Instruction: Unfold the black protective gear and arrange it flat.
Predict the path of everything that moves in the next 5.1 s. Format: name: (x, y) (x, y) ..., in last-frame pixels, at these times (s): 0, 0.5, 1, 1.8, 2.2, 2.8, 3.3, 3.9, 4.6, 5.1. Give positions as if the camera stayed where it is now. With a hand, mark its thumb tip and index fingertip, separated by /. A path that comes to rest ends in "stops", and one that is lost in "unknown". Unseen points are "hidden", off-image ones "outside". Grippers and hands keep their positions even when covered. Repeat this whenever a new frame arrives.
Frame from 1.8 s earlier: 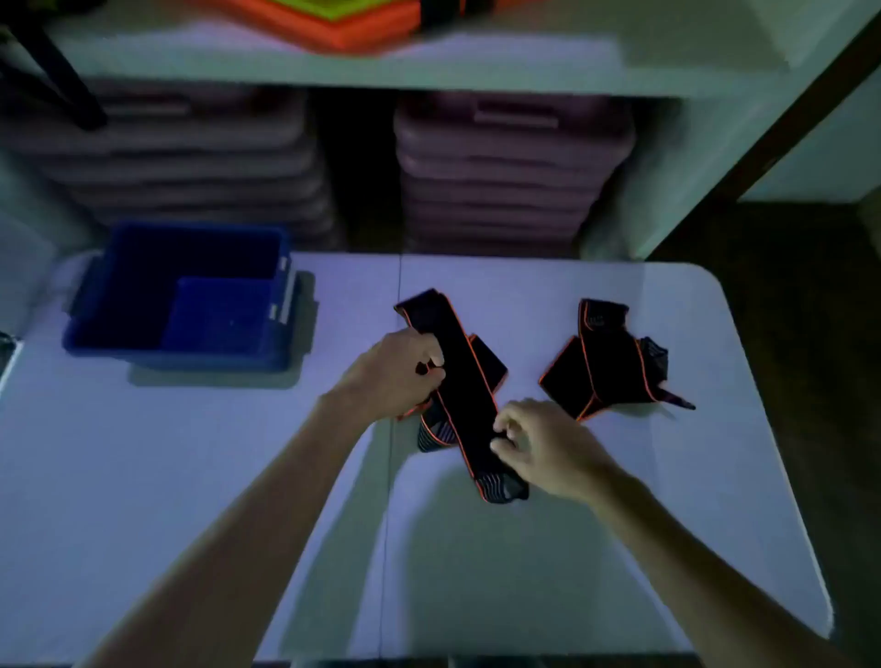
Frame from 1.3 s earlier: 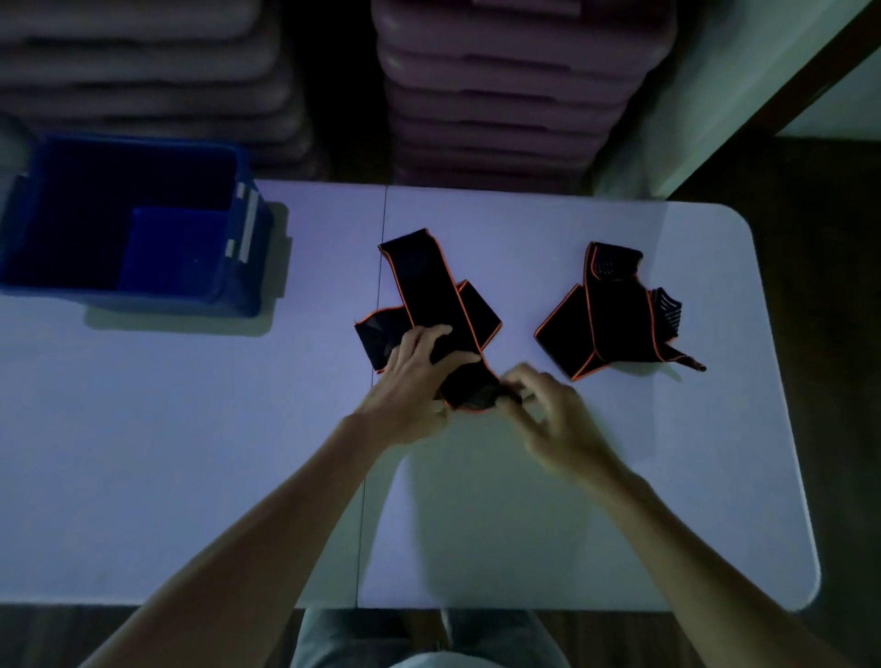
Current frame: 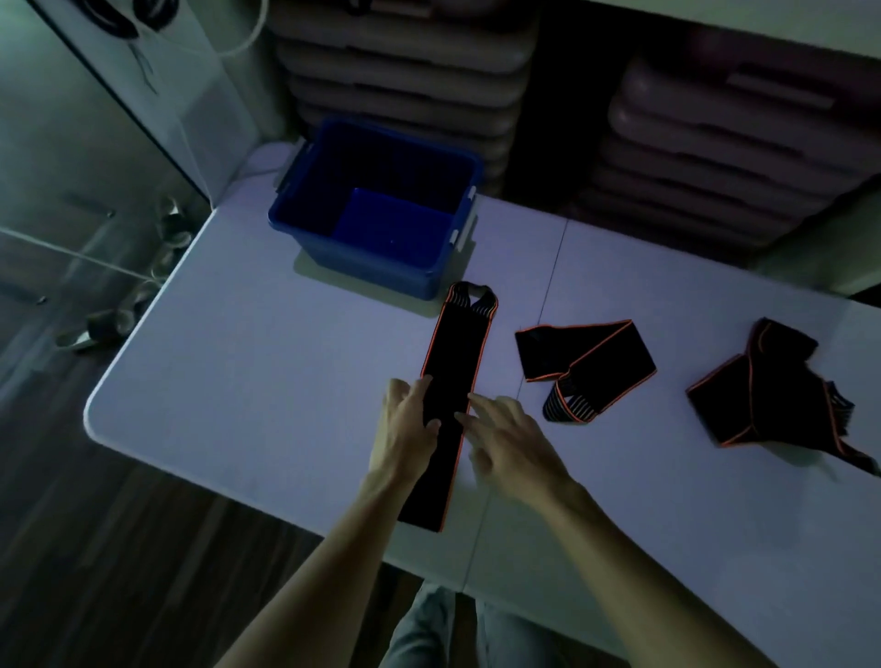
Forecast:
black wrist wrap with orange trim: (446, 404) (487, 403) (487, 403) (487, 403) (487, 403) (487, 403) (487, 403) (487, 403) (466, 400) (462, 410)
black wrist wrap with orange trim: (592, 364) (604, 365) (644, 383) (734, 457) (610, 416) (462, 407) (456, 399) (462, 390) (463, 402) (463, 410)
left hand: (432, 423)/(430, 380) (479, 430)/(469, 389) (626, 428)/(581, 377) (708, 377)/(688, 370) (561, 449)/(560, 439) (456, 449)/(442, 430) (463, 316)/(449, 307) (474, 298)/(475, 288) (452, 368)/(441, 362) (444, 395)/(442, 372)
right hand: (480, 450)/(461, 413) (561, 432)/(567, 406) (631, 355)/(625, 358) (731, 354)/(729, 347) (648, 261)/(647, 286) (511, 330)/(503, 336) (507, 326)/(504, 342) (510, 306)/(516, 299) (502, 395)/(496, 393) (478, 396)/(495, 393)

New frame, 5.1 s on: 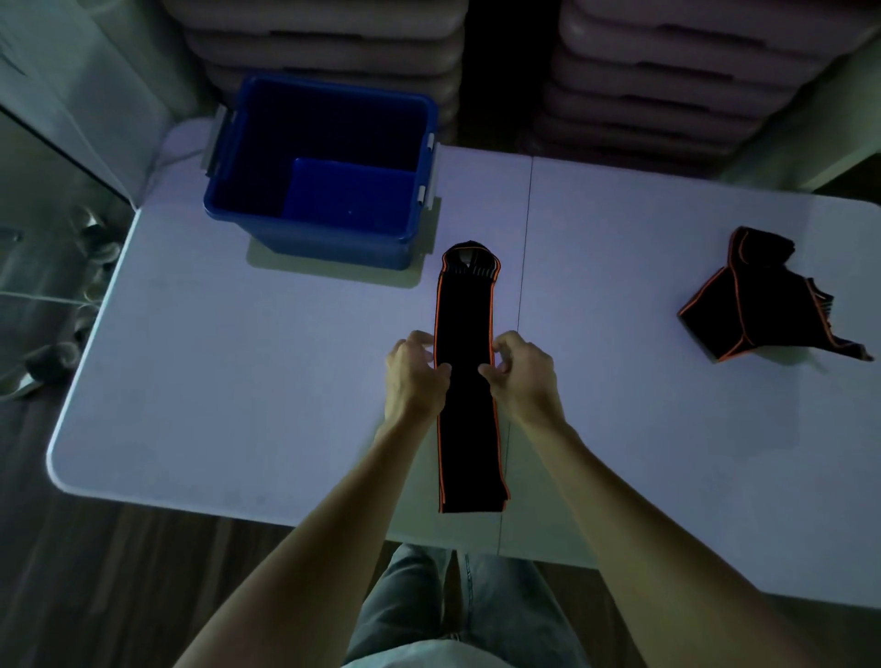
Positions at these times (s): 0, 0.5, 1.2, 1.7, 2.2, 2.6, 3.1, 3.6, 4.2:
black wrist wrap with orange trim: (468, 379) (468, 391) (481, 458) (475, 443) (473, 429) (472, 414) (472, 399) (473, 383) (475, 356)
black wrist wrap with orange trim: (468, 379) (467, 381) (472, 409) (469, 398) (470, 389) (470, 380) (470, 372) (471, 359) (471, 342)
left hand: (441, 366)/(434, 343) (446, 432)/(432, 416) (444, 505)/(463, 447) (451, 507)/(466, 472) (450, 480)/(455, 464) (444, 455)/(455, 445) (454, 471)/(458, 444) (462, 439)/(454, 419) (475, 402)/(469, 351)
right hand: (477, 360)/(493, 353) (483, 463)/(495, 450) (483, 527)/(487, 483) (481, 526)/(476, 484) (479, 485)/(477, 467) (478, 458)/(484, 447) (480, 497)/(485, 461) (483, 444)/(487, 430) (480, 425)/(488, 413)

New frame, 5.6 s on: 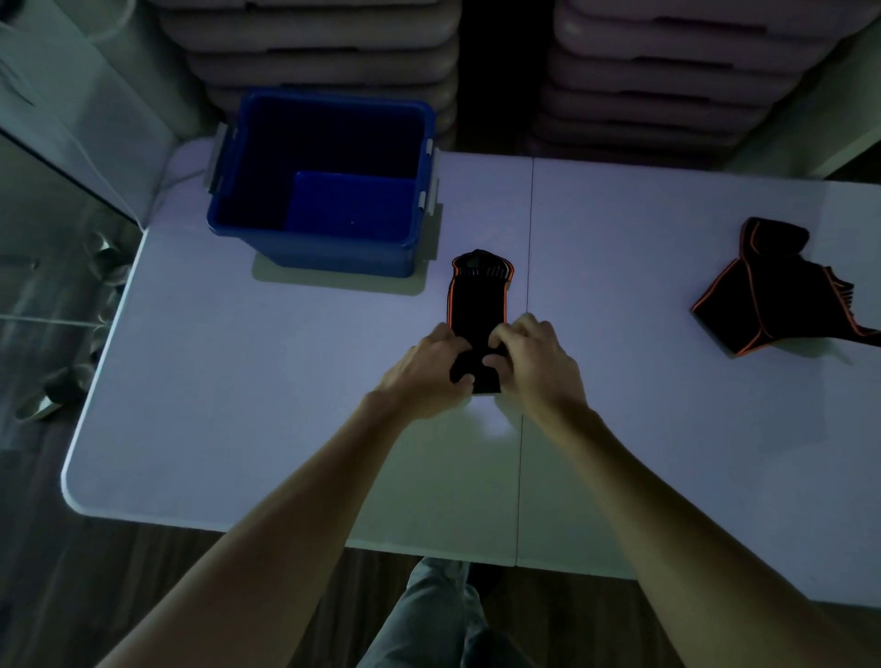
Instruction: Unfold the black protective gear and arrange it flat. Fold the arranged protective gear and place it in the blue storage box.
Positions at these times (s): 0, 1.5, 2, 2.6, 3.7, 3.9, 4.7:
black wrist wrap with orange trim: (479, 324) (479, 319) (306, 354) (296, 360) (272, 360) stops
black wrist wrap with orange trim: (479, 324) (479, 319) (306, 354) (296, 360) (272, 360) stops
black wrist wrap with orange trim: (794, 292) (794, 292) hidden hidden (779, 291) (802, 295) (773, 219)
left hand: (468, 378)/(469, 357) (479, 303)/(447, 316) (281, 345)/(270, 355) (244, 347)/(225, 326) (804, 309)/(783, 288) (829, 313)/outside (648, 288)/(643, 276)
right hand: (491, 351)/(498, 341) (491, 316)/(495, 290) (297, 369)/(309, 345) (279, 371)/(327, 333) (853, 343)/(852, 319) outside/(867, 291) outside

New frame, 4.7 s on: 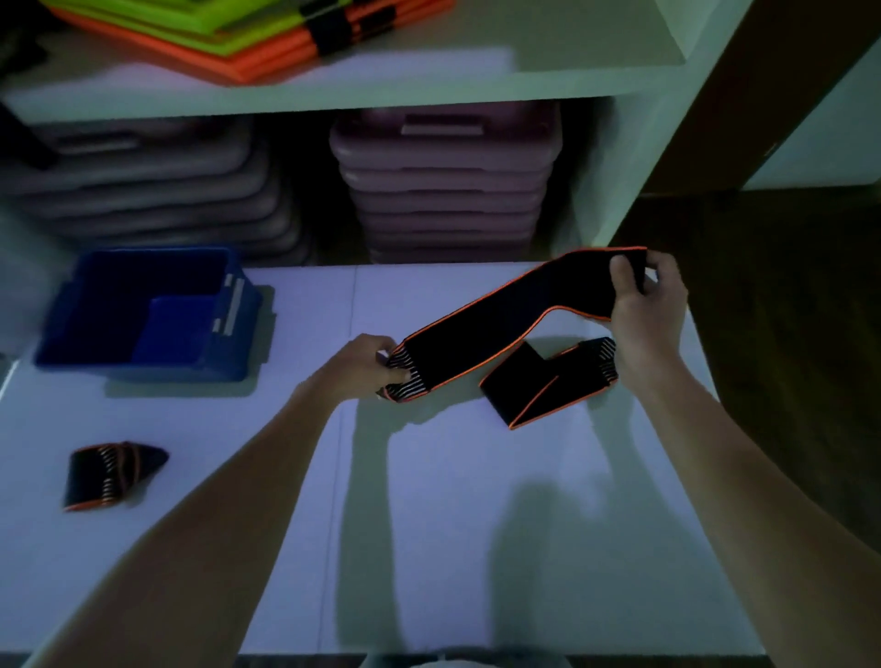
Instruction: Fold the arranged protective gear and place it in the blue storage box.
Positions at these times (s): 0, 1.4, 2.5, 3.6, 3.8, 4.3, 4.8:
black wrist wrap with orange trim: (509, 310) (410, 441) (406, 429) stops
black wrist wrap with orange trim: (548, 381) (548, 381) (562, 376) (500, 349) (464, 356) (411, 429) (416, 432)
left hand: (406, 378)/(403, 369) (391, 512)/(394, 438) (578, 396)/(572, 347) (509, 374)/(505, 342) (472, 455)/(474, 438) (391, 496)/(394, 487) (392, 490)/(384, 482)
right hand: (615, 262)/(620, 260) (425, 555)/(453, 571) (611, 363)/(632, 348) (517, 323)/(522, 332) (471, 312)/(486, 333) (428, 381)/(422, 386) (427, 379)/(420, 383)

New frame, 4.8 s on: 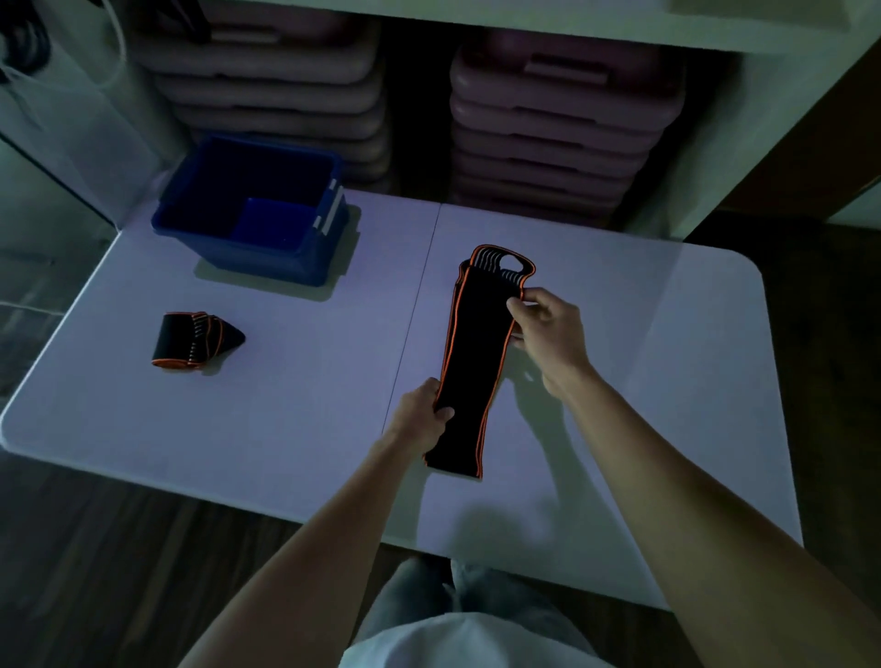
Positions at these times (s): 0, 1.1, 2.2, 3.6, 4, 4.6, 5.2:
black wrist wrap with orange trim: (453, 337) (453, 337) (453, 337) (467, 363) (466, 368) (462, 369) (462, 356)
black wrist wrap with orange trim: (478, 361) (470, 355) (469, 351) (469, 360) (466, 368) (459, 371) (459, 357)
left hand: (445, 408)/(438, 401) (461, 273)/(458, 280) (465, 269)/(456, 261) (439, 383)/(436, 386) (434, 427)/(433, 426) (420, 477)/(435, 444) (433, 429)/(439, 423)
right hand: (510, 301)/(506, 301) (508, 287)/(507, 290) (500, 274)/(508, 281) (512, 395)/(501, 391) (492, 436)/(486, 428) (462, 474)/(451, 442) (467, 439)/(463, 435)

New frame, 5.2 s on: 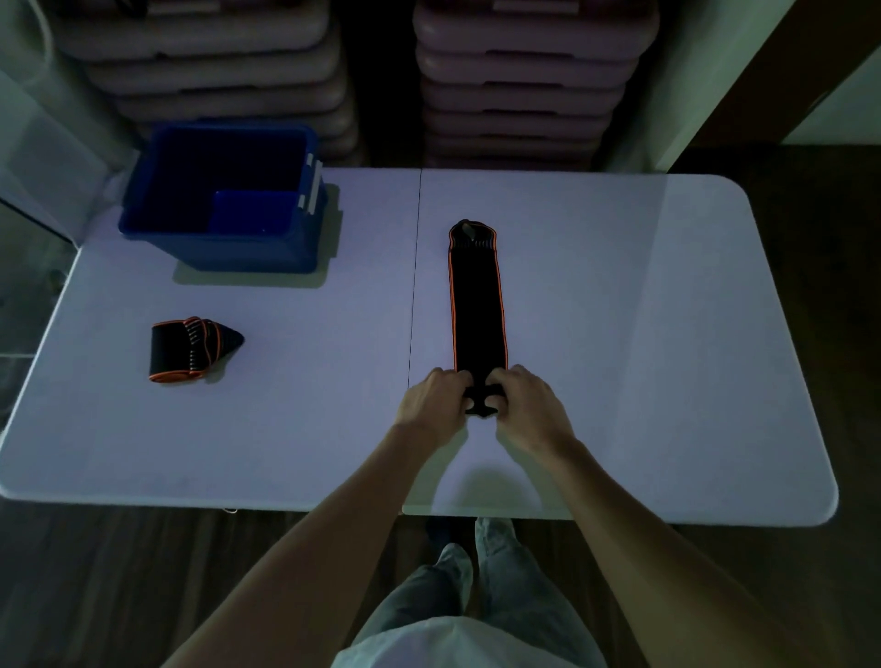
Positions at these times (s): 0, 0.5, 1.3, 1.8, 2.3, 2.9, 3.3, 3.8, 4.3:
black wrist wrap with orange trim: (478, 317) (477, 313) (480, 293) (478, 284) (476, 269) (473, 259) (474, 246) (474, 250) (350, 188)
black wrist wrap with orange trim: (478, 317) (477, 312) (480, 292) (479, 282) (476, 267) (473, 257) (474, 243) (473, 247) (350, 187)
left hand: (460, 395)/(464, 388) (465, 390)/(471, 374) (474, 362)/(468, 353) (470, 336)/(471, 324) (468, 313)/(465, 298) (469, 284)/(458, 273) (468, 262)/(457, 251) (463, 231)/(450, 277) (339, 183)/(342, 184)
right hand: (497, 398)/(491, 395) (497, 411)/(496, 388) (497, 354)/(503, 347) (504, 367)/(498, 337) (498, 301)/(500, 289) (487, 303)/(488, 278) (483, 247)/(499, 248) (469, 256)/(493, 240) (358, 186)/(368, 155)

